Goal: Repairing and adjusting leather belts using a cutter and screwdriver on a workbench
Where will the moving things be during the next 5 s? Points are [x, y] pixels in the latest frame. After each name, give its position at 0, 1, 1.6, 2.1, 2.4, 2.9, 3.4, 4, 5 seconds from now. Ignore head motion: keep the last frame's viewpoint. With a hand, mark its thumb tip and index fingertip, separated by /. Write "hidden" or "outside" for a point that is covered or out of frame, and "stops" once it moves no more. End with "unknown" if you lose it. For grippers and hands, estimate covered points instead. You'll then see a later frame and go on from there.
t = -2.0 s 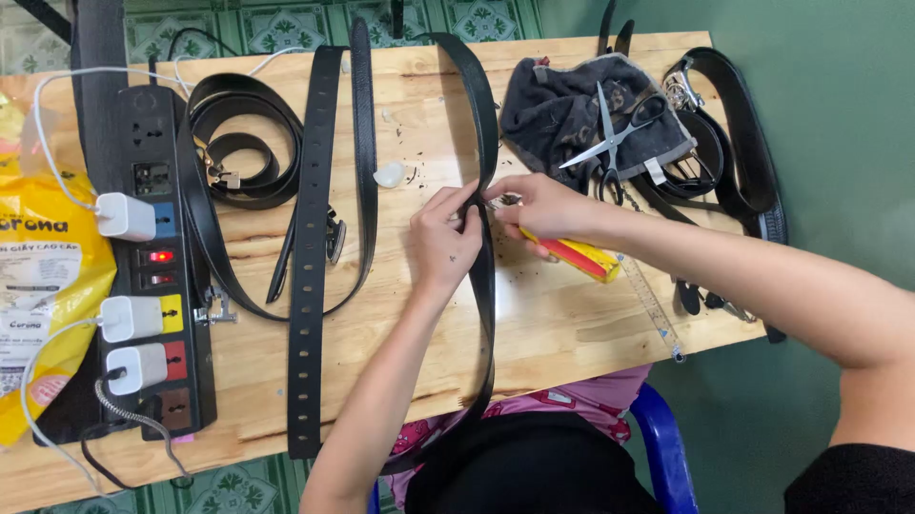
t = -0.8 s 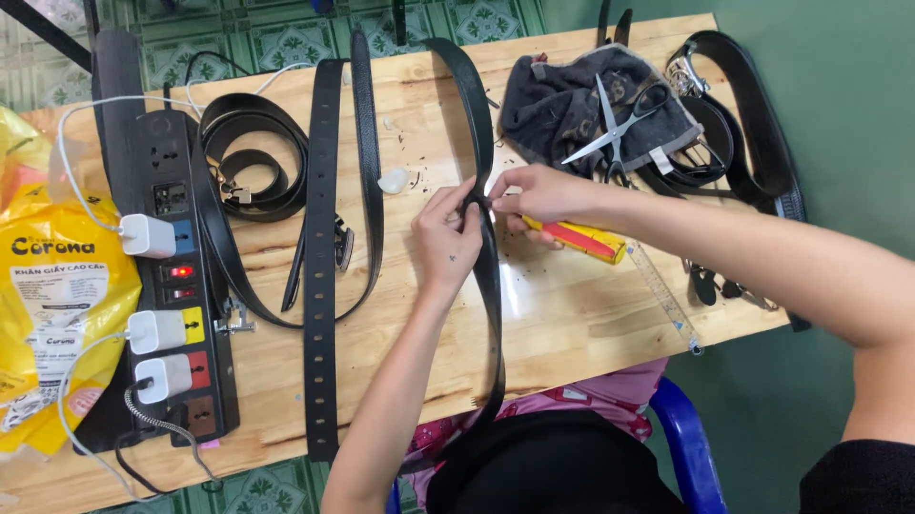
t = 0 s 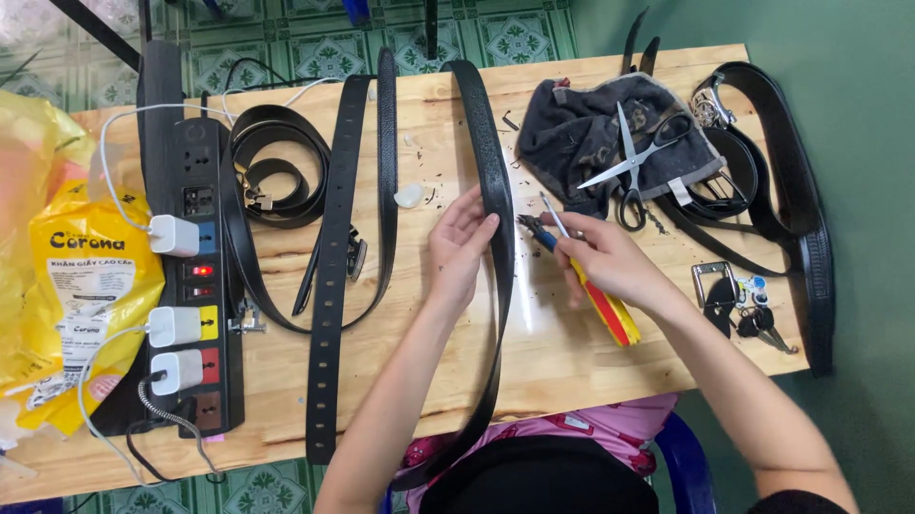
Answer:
black leather belt strap: [503, 260] [510, 222] [505, 229] [494, 236] [494, 239] [491, 246] [481, 264] [480, 265] [488, 262]
yellow and red screwdriver: [595, 293] [556, 270] [559, 253] [570, 275] [569, 276] [532, 237] [567, 250] [572, 264] [573, 264]
left hand: [499, 215]/[481, 182] [506, 210]/[491, 175] [498, 209]/[492, 184] [495, 219]/[492, 196] [496, 216]/[494, 193] [495, 218]/[500, 194] [481, 220]/[489, 200] [483, 226]/[488, 203] [484, 215]/[481, 202]
right hand: [564, 244]/[538, 220] [532, 231]/[511, 207] [549, 221]/[520, 188] [548, 245]/[519, 208] [538, 247]/[509, 217] [542, 248]/[518, 229] [520, 228]/[498, 217] [517, 236]/[496, 226] [506, 230]/[493, 224]

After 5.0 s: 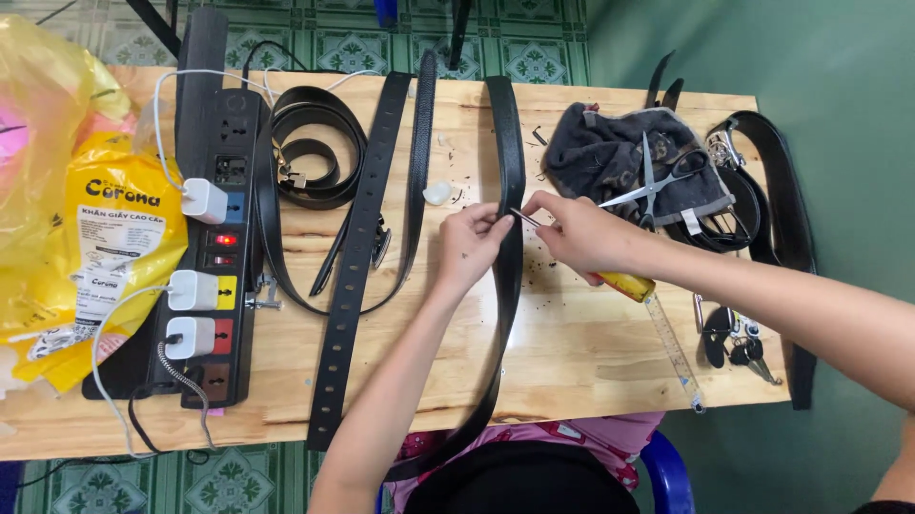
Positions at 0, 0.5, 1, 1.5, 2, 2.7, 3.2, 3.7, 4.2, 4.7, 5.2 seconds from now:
black leather belt strap: [509, 264] [511, 265] [516, 267] [519, 264] [534, 268] [533, 258] [519, 249] [519, 234] [505, 235] [526, 231] [530, 233]
yellow and red screwdriver: [600, 271] [602, 262] [621, 243] [590, 274] [617, 300] [657, 338] [554, 300] [568, 313] stops
blue-handled cutter pliers: [578, 240] [578, 240] [578, 240] [578, 240] [578, 240] [578, 240] [578, 240] [569, 227] [568, 227] [592, 225] [589, 227]
left hand: [511, 218]/[509, 205] [513, 224]/[512, 209] [514, 234]/[519, 213] [525, 232]/[530, 210] [541, 239]/[537, 224] [532, 233]/[526, 214] [535, 231]/[507, 203] [522, 205]/[530, 193] [503, 207]/[513, 194] [523, 216]/[514, 218] [520, 213]/[518, 215]
right hand: [541, 232]/[526, 225] [545, 224]/[533, 223] [564, 240]/[538, 228] [548, 237]/[533, 223] [592, 274]/[560, 238] [621, 297]/[596, 280] [555, 309]/[553, 281] [568, 236]/[585, 226] [575, 235]/[588, 229] [607, 223]/[620, 218] [631, 200]/[618, 205]

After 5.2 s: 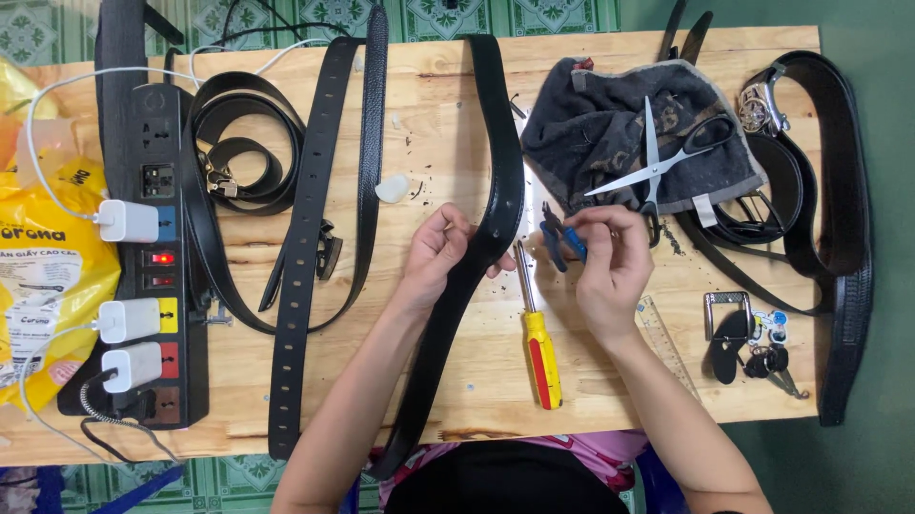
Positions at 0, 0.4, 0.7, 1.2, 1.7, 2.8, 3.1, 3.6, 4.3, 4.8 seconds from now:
black leather belt strap: [478, 257] [483, 258] [484, 250] [480, 253] [484, 250] [489, 251] [493, 247] [501, 247] [492, 257] [493, 260]
blue-handled cutter pliers: [560, 238] [530, 260] [529, 265] [522, 276] [526, 267] [544, 261] [542, 257] [543, 256] [544, 260] [548, 265]
left hand: [461, 237]/[465, 233] [487, 249]/[496, 237] [484, 239]/[497, 227] [507, 260]/[501, 234] [478, 229]/[468, 208] [490, 238]/[498, 233] [502, 238]/[505, 228] [510, 245]/[519, 233] [498, 239]/[510, 228] [496, 242]/[511, 236]
right hand: [602, 217]/[588, 221] [538, 258]/[532, 245] [537, 265]/[520, 250] [536, 271]/[510, 261] [541, 266]/[513, 256] [532, 269]/[534, 249] stops

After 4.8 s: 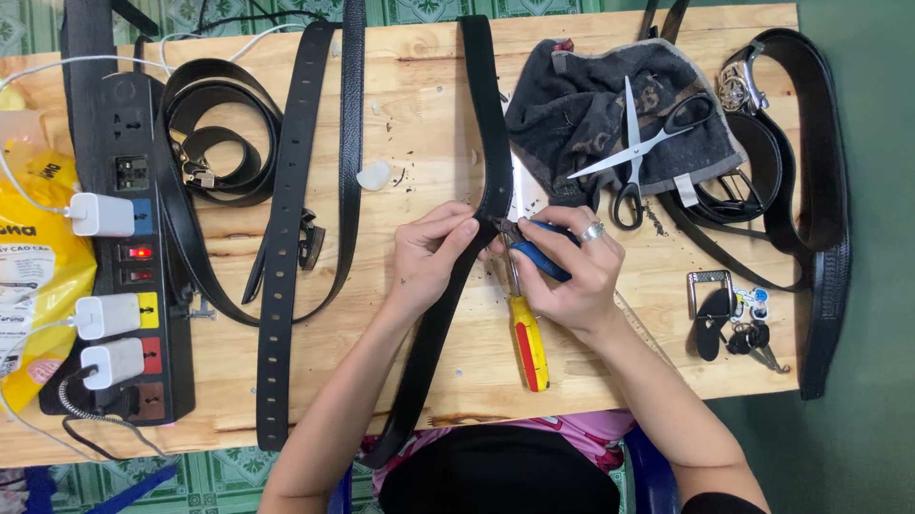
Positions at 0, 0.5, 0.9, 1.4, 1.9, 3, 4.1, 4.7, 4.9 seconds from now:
blue-handled cutter pliers: [529, 243] [533, 241] [528, 240] [524, 237] [529, 234] [527, 235] [520, 230] stops

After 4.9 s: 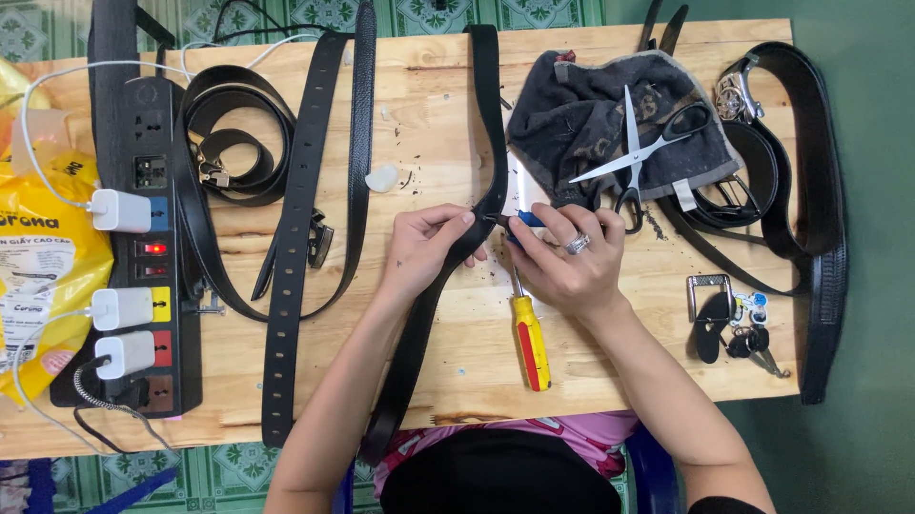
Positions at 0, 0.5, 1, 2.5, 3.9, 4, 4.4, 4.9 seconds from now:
blue-handled cutter pliers: [520, 226] [517, 223] [519, 225] [521, 227] [526, 241] [526, 241] [515, 253] [524, 240]
right hand: [508, 236]/[512, 221] [506, 233]/[508, 224] [509, 231]/[507, 230] [513, 235]/[513, 235] [508, 238]/[517, 215] [508, 238]/[517, 215] [492, 259]/[502, 236] [504, 237]/[515, 214]

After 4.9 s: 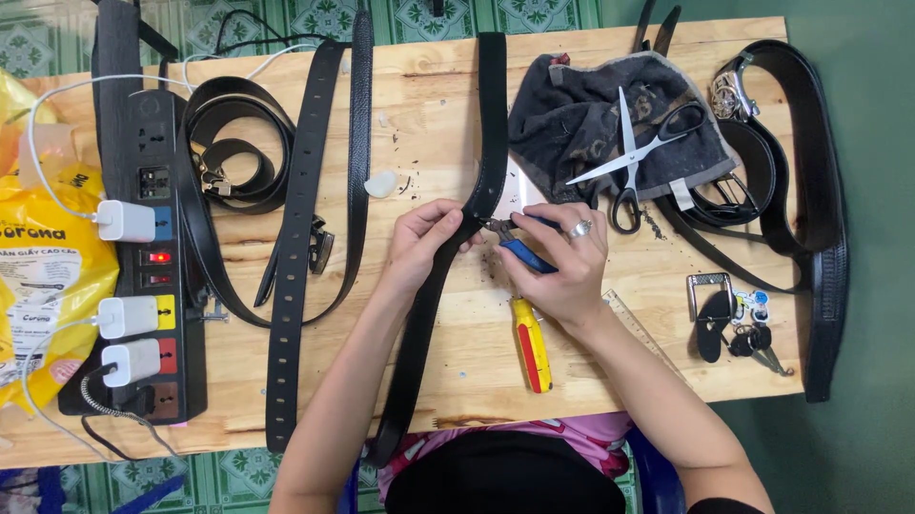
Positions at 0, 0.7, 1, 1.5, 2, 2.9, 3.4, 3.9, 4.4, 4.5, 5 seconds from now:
black leather belt strap: [456, 243] [467, 237] [472, 235] [468, 238] [469, 243] [472, 231] [477, 231] [471, 239] stops
left hand: [461, 213]/[473, 211] [473, 219]/[480, 214] [478, 220]/[484, 215] [475, 218]/[485, 218] [472, 218]/[486, 215] [477, 221]/[482, 215] [481, 220]/[490, 220] [474, 217]/[487, 223] [470, 213]/[484, 215] [464, 213]/[480, 213] [474, 216]/[482, 213]

